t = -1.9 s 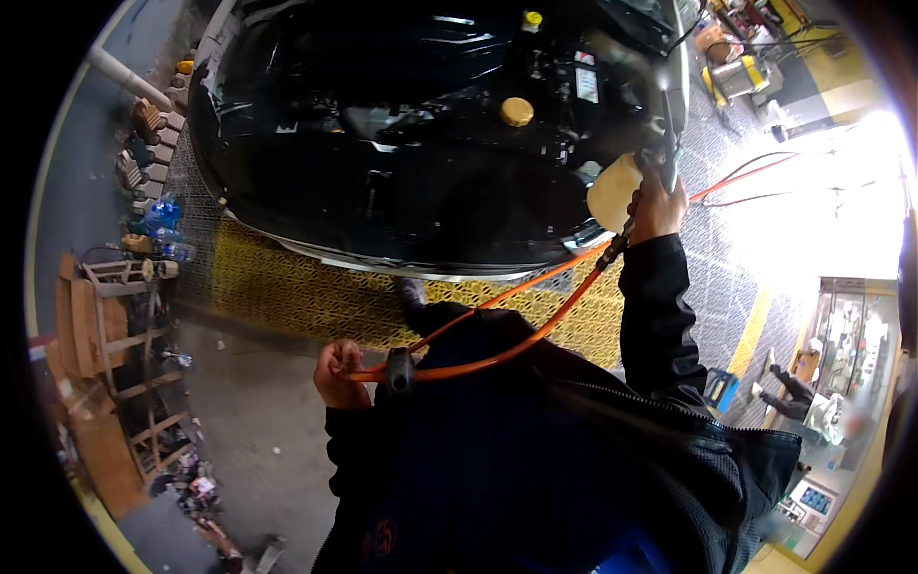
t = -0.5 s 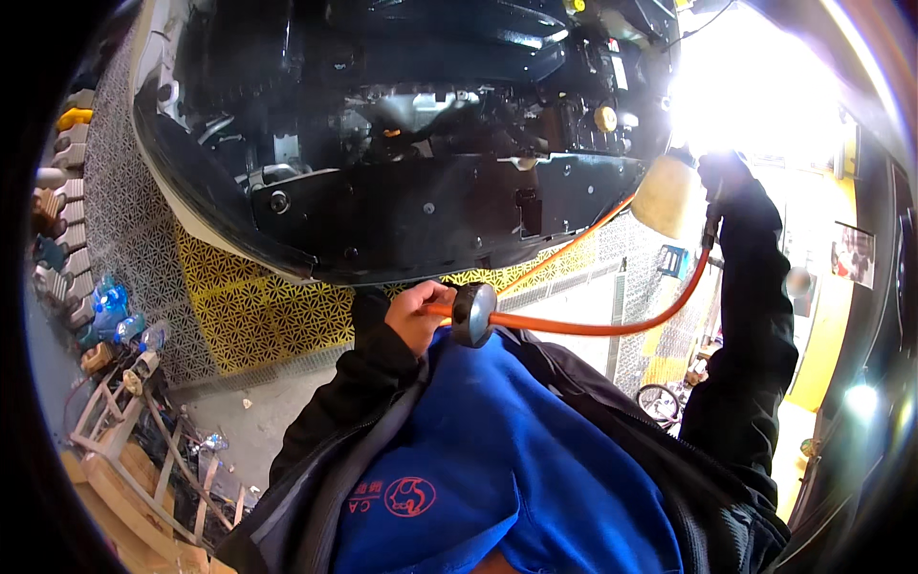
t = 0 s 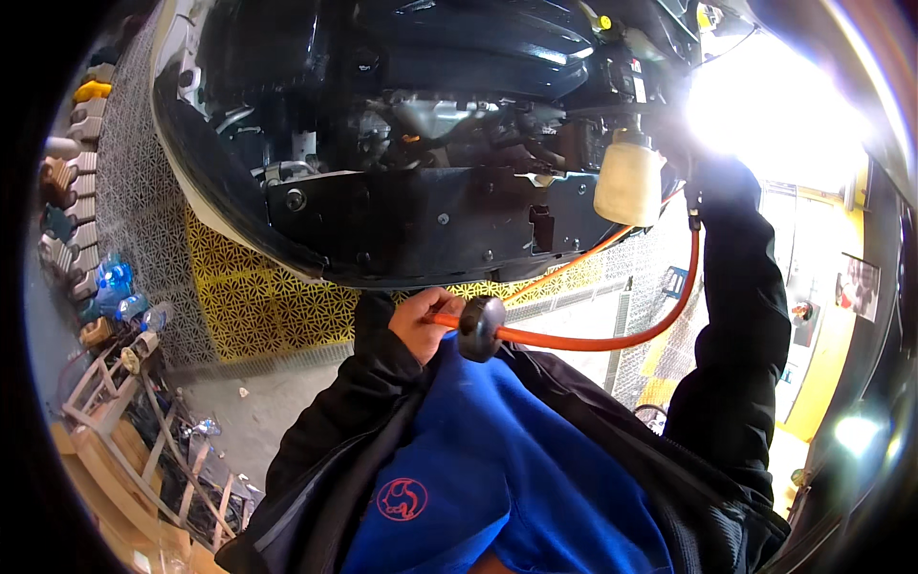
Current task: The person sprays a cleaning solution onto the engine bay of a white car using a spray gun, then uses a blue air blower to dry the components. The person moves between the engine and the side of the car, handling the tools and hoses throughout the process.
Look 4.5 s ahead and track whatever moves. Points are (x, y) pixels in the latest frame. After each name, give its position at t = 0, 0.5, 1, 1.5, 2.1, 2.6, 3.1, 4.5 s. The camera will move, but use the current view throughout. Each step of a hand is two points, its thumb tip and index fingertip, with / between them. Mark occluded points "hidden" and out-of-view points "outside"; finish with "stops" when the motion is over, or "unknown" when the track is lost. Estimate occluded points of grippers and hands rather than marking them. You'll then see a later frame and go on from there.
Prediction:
spray gun with white bottle: (631, 172) (645, 186) (653, 166) (537, 116) (624, 207) (546, 199) (450, 170) (682, 295)
orange air hose: (595, 344) (583, 358) (574, 332) (562, 357) (616, 387) (591, 373) (566, 374) (630, 429)
left hand: (459, 313)/(462, 311) (447, 296)/(451, 299) (445, 307)/(452, 304) (443, 328)/(443, 325) (483, 333)/(475, 324) (463, 335)/(457, 325) (451, 332)/(446, 325) (531, 347)/(522, 339)
right hand: (660, 118)/(659, 127) (685, 152)/(682, 155) (695, 153)/(692, 152) (585, 107)/(573, 93) (616, 195)/(620, 200) (567, 174)/(553, 150) (458, 154)/(441, 133) (702, 293)/(693, 285)

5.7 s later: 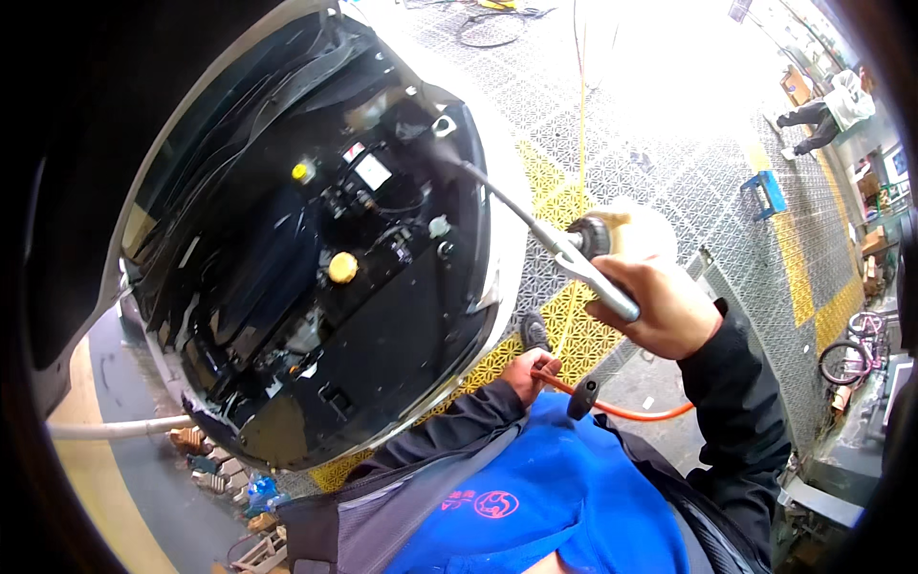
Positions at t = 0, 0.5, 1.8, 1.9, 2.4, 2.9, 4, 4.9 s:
spray gun with white bottle: (600, 247) (587, 90) outside outside outside outside outside outside
orange air hose: (638, 416) (684, 210) outside outside outside outside outside outside
left hand: (556, 363)/(553, 368) (593, 239)/(586, 235) outside outside outside outside outside outside
right hand: (602, 312)/(604, 287) (624, 109)/(603, 97) outside outside outside outside outside outside

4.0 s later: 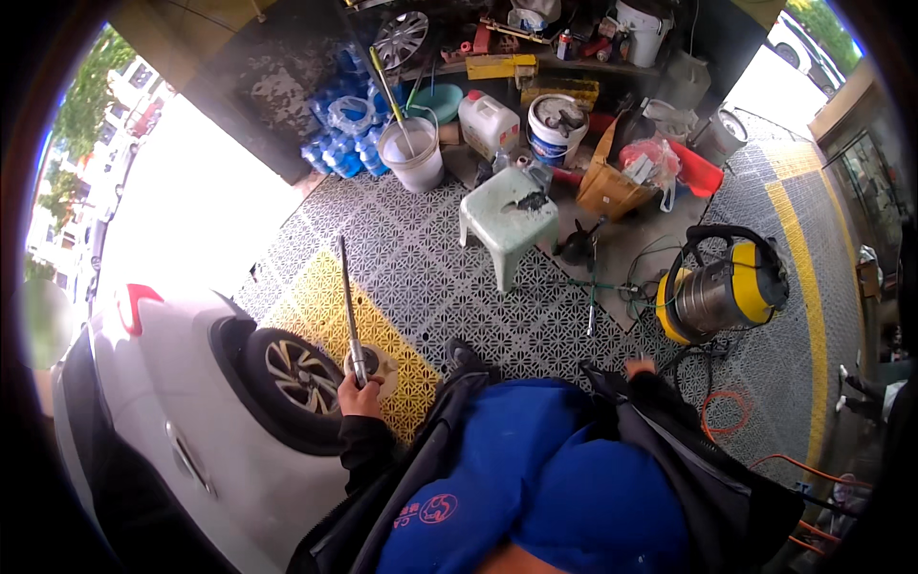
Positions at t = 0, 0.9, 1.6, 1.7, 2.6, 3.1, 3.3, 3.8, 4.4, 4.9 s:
spray gun with white bottle: (361, 364) (473, 104) (553, 101) (558, 100) (553, 100) (553, 100) (553, 100) hidden hidden hidden
orange air hose: (724, 428) (649, 320) (587, 286) (558, 265) (600, 239) (548, 330) (557, 397) (623, 539) outside hidden
blue air blower gun: hidden hidden hidden (643, 9) (630, 12) (551, 146) (590, 217) (723, 306) (761, 535) (780, 567)
left hand: (370, 383)/(373, 380) (461, 104)/(460, 104) (549, 101)/(547, 100) (549, 103)/(547, 101) outside (549, 141)/(556, 141) (555, 222)/(567, 223) (735, 426)/(761, 419) unknown
right hand: (619, 364)/(624, 360) (542, 260)/(547, 269) (410, 230)/(414, 244) (427, 221)/(431, 234) (444, 196)/(443, 208) (438, 274)/(441, 286) (426, 352)/(428, 360) (554, 515)/(547, 523) outside unknown

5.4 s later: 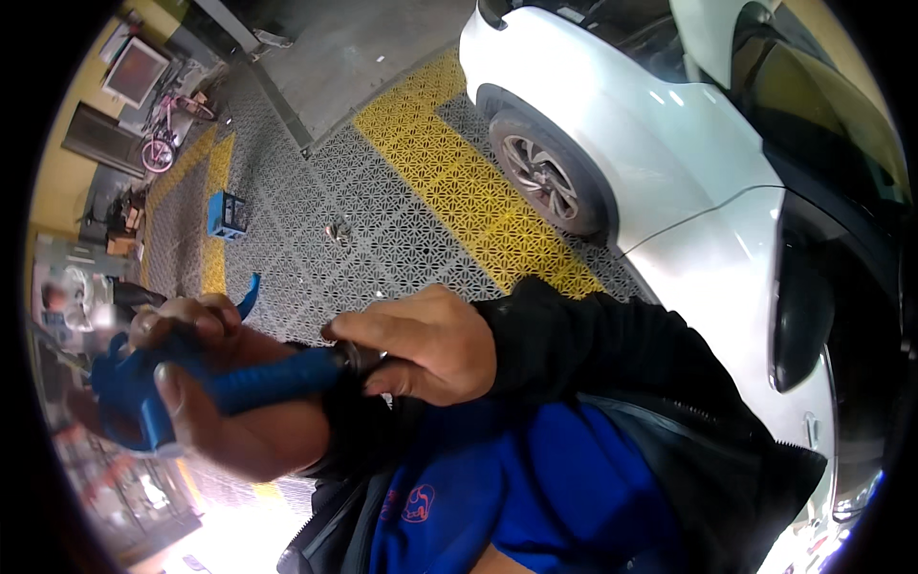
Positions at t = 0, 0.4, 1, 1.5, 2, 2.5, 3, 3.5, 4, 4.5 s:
orange air hose: (330, 289) (358, 32) (179, 53) outside outside outside outside outside outside outside
blue air blower gun: (158, 387) (63, 198) (261, 86) (202, 89) (421, 39) (524, 26) (606, 8) (503, 37) (536, 24) (548, 30)
left hand: (158, 408)/(90, 371) outside (211, 17)/(180, 33) (298, 26)/(301, 42) (384, 5)/(381, 10) outside/(413, 0) outside stops
right hand: (368, 406)/(330, 333) (272, 55)/(265, 27) (221, 34)/(206, 36) outside/(239, 0) outside outside outside outside outside outside

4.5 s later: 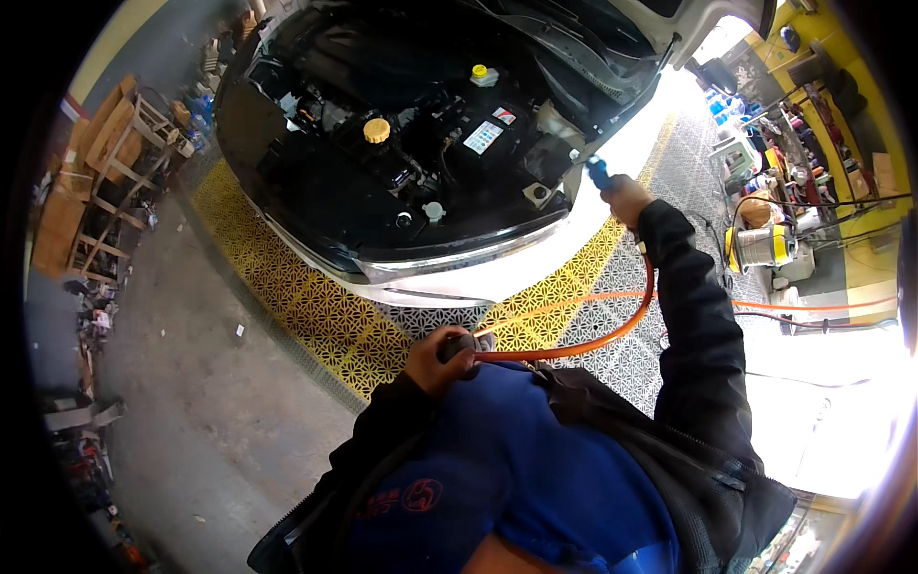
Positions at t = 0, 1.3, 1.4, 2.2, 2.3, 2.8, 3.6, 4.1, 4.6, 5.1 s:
orange air hose: (581, 347) (562, 329) (559, 325) (562, 312) (562, 311) (584, 328) (569, 335) (573, 333) (564, 335) (572, 338)
blue air blower gun: (598, 172) (535, 141) (541, 132) (518, 144) (544, 117) (557, 141) (558, 131) (550, 153) (528, 149) (533, 156)
left hand: (475, 358)/(468, 338) (466, 357)/(453, 338) (466, 355)/(454, 337) (471, 349)/(457, 329) (478, 347)/(464, 325) (489, 362)/(474, 342) (483, 368)/(473, 354) (471, 373)/(460, 357) stops
right hand: (599, 197)/(608, 199) (540, 166)/(544, 167) (542, 158)/(546, 157) (530, 157)/(535, 158) (542, 138)/(552, 136) (560, 163)/(565, 164) (554, 159)/(562, 160) (554, 175)/(555, 175) (537, 174)/(540, 175) (543, 182)/(549, 181)

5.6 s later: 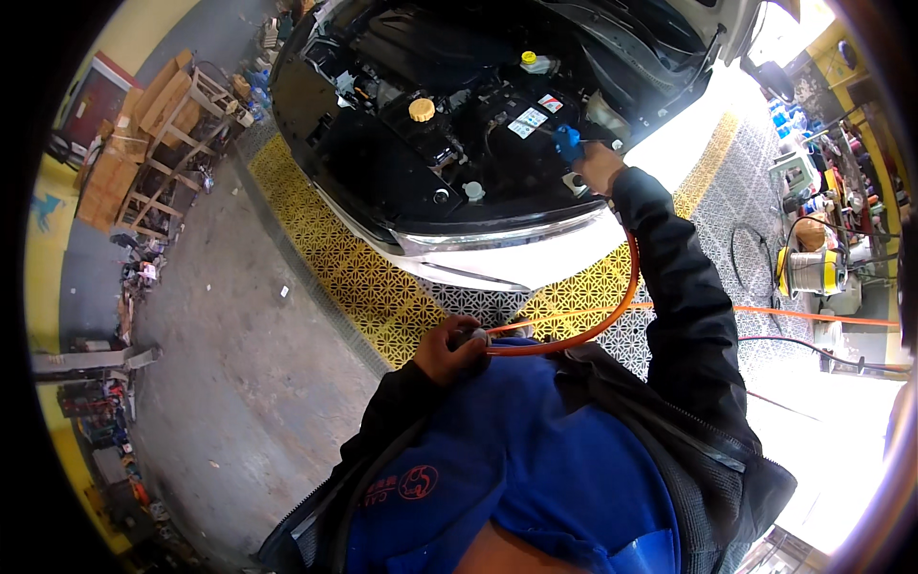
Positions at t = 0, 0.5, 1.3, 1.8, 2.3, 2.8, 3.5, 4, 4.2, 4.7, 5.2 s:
orange air hose: (588, 334) (588, 340) (598, 331) (604, 433) (512, 472) (395, 472) (340, 427) (285, 377) (273, 363) (266, 305) (252, 272)
blue air blower gun: (568, 142) (576, 145) (599, 146) (697, 238) (589, 297) (483, 313) (375, 265) (335, 219) (342, 193) (338, 149) (312, 123)
left hand: (480, 345)/(476, 327) (481, 347)/(475, 330) (482, 352)/(476, 328) (491, 399)/(509, 371) (433, 343)/(427, 352) (313, 383)/(311, 385) (273, 336)/(278, 337) (253, 297)/(256, 301) (251, 290)/(254, 293) (234, 245)/(238, 247) (226, 228)/(231, 228)
right hand: (573, 166)/(583, 165) (579, 165)/(589, 163) (608, 173)/(604, 171) (695, 273)/(703, 277) (584, 329)/(591, 331) (468, 332)/(483, 328) (369, 288)/(380, 289) (326, 240)/(337, 245) (330, 212)/(337, 220) (321, 169)/(336, 173) (301, 136)/(315, 139)

